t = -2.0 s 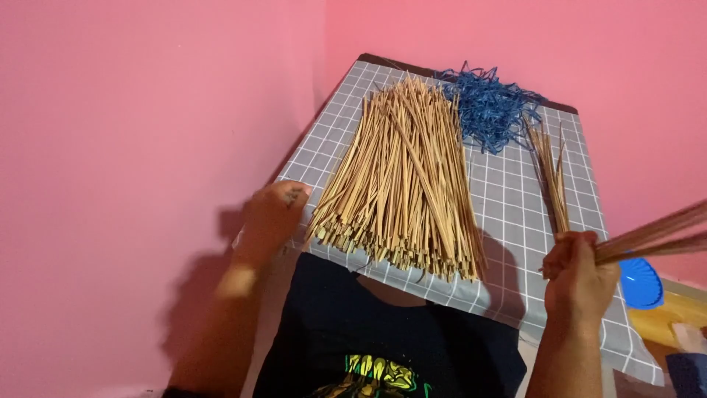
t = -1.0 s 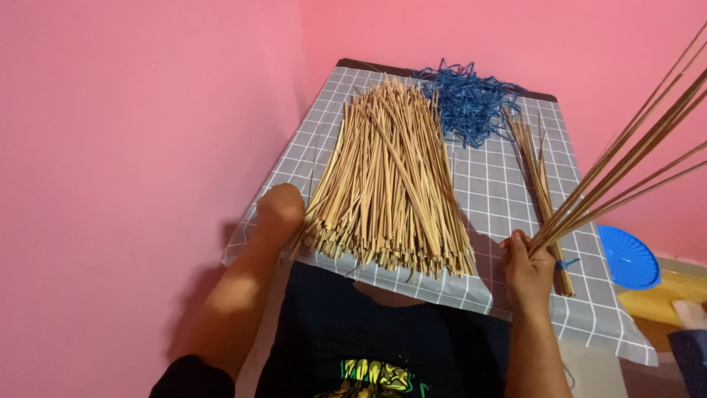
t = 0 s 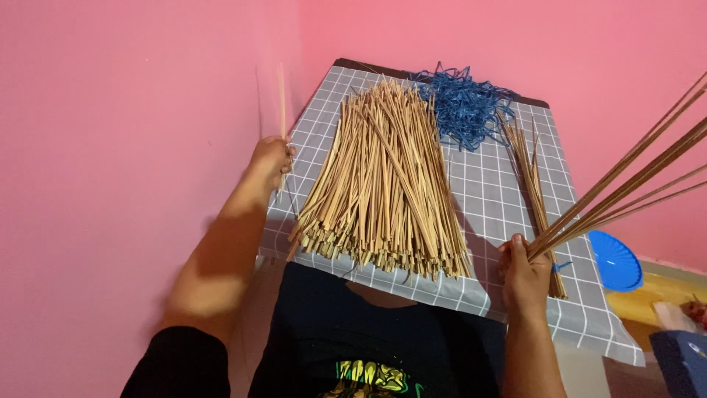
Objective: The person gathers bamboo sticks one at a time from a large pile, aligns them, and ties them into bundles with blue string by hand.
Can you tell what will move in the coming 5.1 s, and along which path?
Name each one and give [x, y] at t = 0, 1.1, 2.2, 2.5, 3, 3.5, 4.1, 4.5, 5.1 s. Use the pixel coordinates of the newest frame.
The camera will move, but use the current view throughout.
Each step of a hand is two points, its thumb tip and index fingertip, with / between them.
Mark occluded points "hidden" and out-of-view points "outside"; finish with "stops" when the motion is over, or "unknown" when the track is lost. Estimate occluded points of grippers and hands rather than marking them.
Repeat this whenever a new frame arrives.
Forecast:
bundle of thin bamboo sticks: [610, 190] [584, 187] [615, 196] [446, 163] [332, 180] [294, 204] [270, 206] [284, 187] [271, 204]
thin bamboo stick: [283, 122] [375, 140] hidden hidden hidden hidden hidden hidden hidden
left hand: [284, 144]/[287, 140] [376, 200]/[391, 205] [404, 298]/[409, 276] [465, 298]/[463, 253] [390, 227]/[380, 256] [371, 238]/[378, 271] [371, 237]/[369, 279] [387, 243]/[376, 278] [384, 243]/[373, 278]
right hand: [517, 235]/[499, 250] [432, 252]/[415, 248] [499, 233]/[494, 255] [412, 284]/[403, 290] [398, 304]/[387, 292] [410, 289]/[416, 275] [398, 307]/[401, 305] [404, 302]/[396, 298] [395, 310]/[396, 317]

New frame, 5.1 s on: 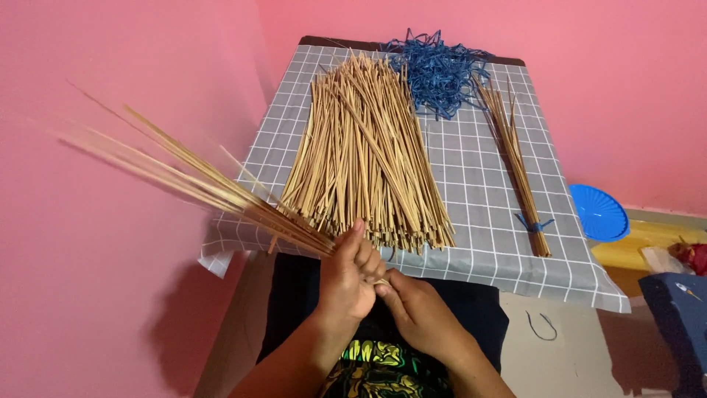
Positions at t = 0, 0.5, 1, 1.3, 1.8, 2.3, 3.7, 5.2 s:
bundle of thin bamboo sticks: [237, 199] [220, 220] [223, 216] [221, 209] [277, 270] [300, 304] [254, 291] [255, 275]
piece of blue string: hidden hidden hidden hidden hidden hidden [431, 297] [369, 286]
left hand: [360, 224]/[352, 261] [327, 239]/[334, 272] [337, 240]/[345, 277] [350, 253]/[353, 296] [420, 330]/[421, 283] [370, 305]/[372, 269] [374, 261]/[362, 280] [365, 248]/[350, 269]
right hand: [377, 290]/[380, 296] [384, 284]/[378, 285] [382, 276]/[368, 266] [379, 312]/[379, 319] [397, 328]/[413, 328] [426, 237]/[402, 235] [428, 239]/[409, 241] [392, 313]/[371, 309]

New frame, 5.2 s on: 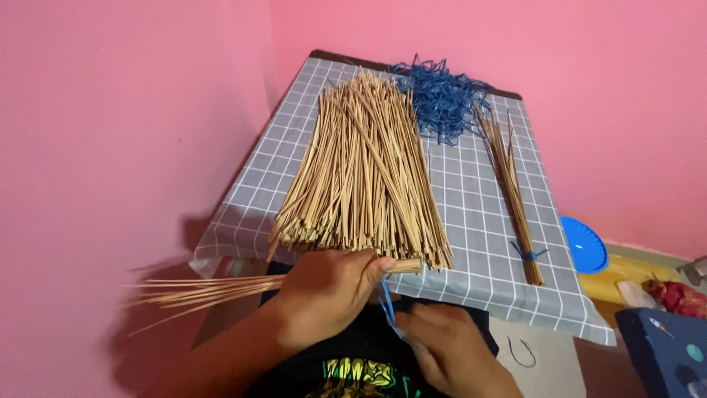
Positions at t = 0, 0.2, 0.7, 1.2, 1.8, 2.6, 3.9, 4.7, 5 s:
bundle of thin bamboo sticks: [274, 284] [281, 297] [301, 314] [295, 300] [295, 305] [315, 334] [274, 293] [374, 188] [434, 218]
piece of blue string: [388, 304] [400, 317] [424, 314] [385, 308] [377, 307] [386, 338] [410, 326] [458, 320] [460, 312]
left hand: [388, 264]/[368, 285] [400, 285]/[377, 302] [421, 326]/[400, 334] [390, 285]/[385, 291] [377, 270]/[376, 284] [400, 307]/[386, 341] [402, 317]/[415, 273] [440, 316]/[447, 307] [451, 332]/[440, 329]
right hand: [410, 333]/[387, 327] [434, 358]/[418, 343] [427, 283]/[415, 289] [388, 315]/[379, 323] [389, 333]/[377, 336] [419, 297]/[415, 310] [413, 349]/[398, 332] [462, 328]/[447, 330] [470, 318]/[459, 320]

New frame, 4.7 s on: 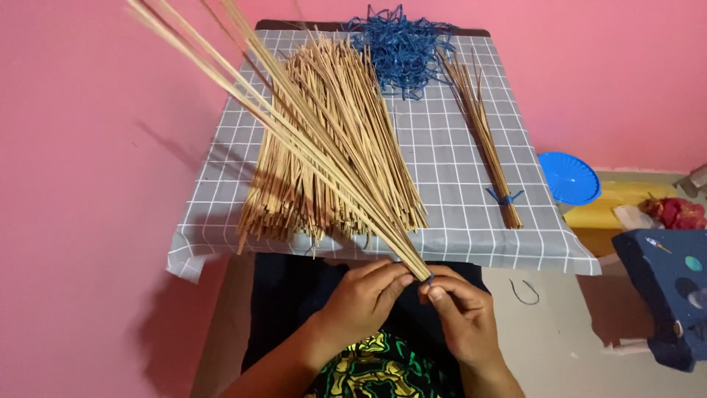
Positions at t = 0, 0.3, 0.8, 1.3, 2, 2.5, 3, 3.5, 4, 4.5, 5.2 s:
bundle of thin bamboo sticks: [320, 160] [394, 180] [451, 173] [428, 182] [429, 197] [429, 198] stops
piece of blue string: [426, 281] [432, 272] [450, 270] [431, 263] [429, 259] [430, 258] [428, 264] [430, 275] [432, 263] [436, 269] [436, 272]
left hand: [407, 281]/[414, 270] [423, 293]/[413, 293] [458, 260]/[460, 266] [430, 253]/[438, 261] [430, 266]/[431, 253] [431, 265]/[434, 254] [428, 267]/[431, 256] [428, 274]/[432, 268] [429, 274]/[426, 265] [433, 273]/[438, 265] [414, 258]/[413, 255]
right hand: [432, 289]/[418, 293] [445, 276]/[434, 279] [446, 280]/[438, 270] [432, 280]/[427, 274] [442, 264]/[449, 254] [433, 265]/[432, 253] [433, 267]/[428, 263] [434, 274]/[429, 270] [438, 278]/[437, 269] [442, 277]/[443, 269] [466, 285]/[461, 282]

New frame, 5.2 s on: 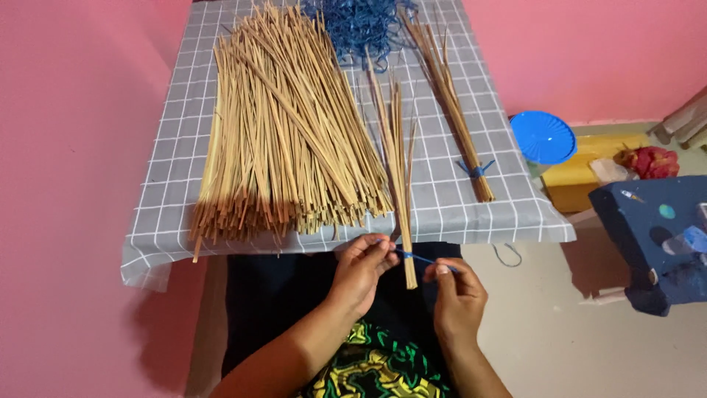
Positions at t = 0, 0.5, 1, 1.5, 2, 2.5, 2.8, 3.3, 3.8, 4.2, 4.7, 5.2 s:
bundle of thin bamboo sticks: [400, 182] [397, 194] [563, 70] [502, 13] [435, 121] [438, 131] stops
piece of blue string: [411, 255] [413, 291] [456, 178] [498, 147] [464, 172] [463, 182] stops
small bunch of flat bamboo sticks: hidden hidden hidden hidden hidden hidden [202, 165] [181, 156] [137, 127] [153, 105] [245, 136] [239, 142]
left hand: [387, 244]/[386, 240] [393, 274]/[396, 262] [356, 298]/[359, 294] [342, 287]/[348, 285] [342, 281]/[347, 283] [165, 170]/[170, 182] [210, 168]/[196, 185] [191, 161]/[189, 186] [144, 147]/[165, 158] [180, 147]/[208, 148] [263, 191]/[289, 181] [269, 203]/[281, 212]
right hand: [442, 266]/[436, 264] [420, 309]/[411, 295] [438, 177]/[437, 170] [508, 138]/[511, 126] [477, 157]/[478, 176] [499, 155]/[491, 150] [488, 158]/[486, 157] [483, 161]/[482, 158] [483, 160]/[483, 158] [451, 198]/[440, 192] [308, 279]/[300, 275] [310, 275]/[305, 280]

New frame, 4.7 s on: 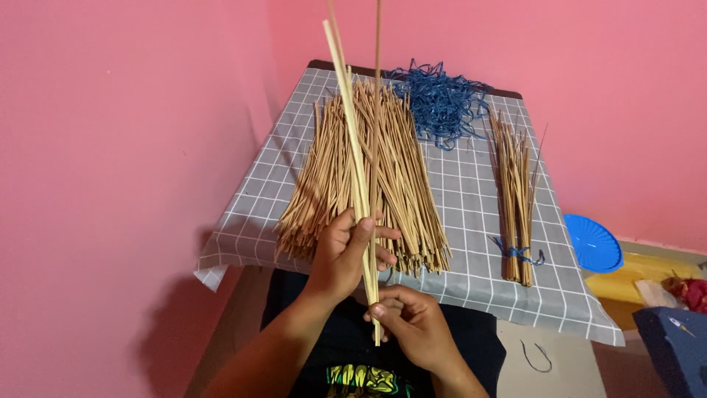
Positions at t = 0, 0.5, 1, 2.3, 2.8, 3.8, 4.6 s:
small bunch of flat bamboo sticks: [360, 177] [354, 180] [408, 198] [481, 207] [578, 198] [473, 193] [551, 179]
left hand: [370, 221]/[384, 218] [372, 231]/[373, 241] [392, 281]/[396, 288] [414, 281]/[414, 295] [371, 272]/[384, 272] [392, 293]/[392, 313] [364, 280]/[375, 282]
right hand: [374, 306]/[366, 301] [377, 303]/[370, 307] [405, 270]/[394, 273] [413, 281]/[410, 283] [518, 221]/[507, 224] [401, 278]/[391, 288] [478, 237]/[477, 252]

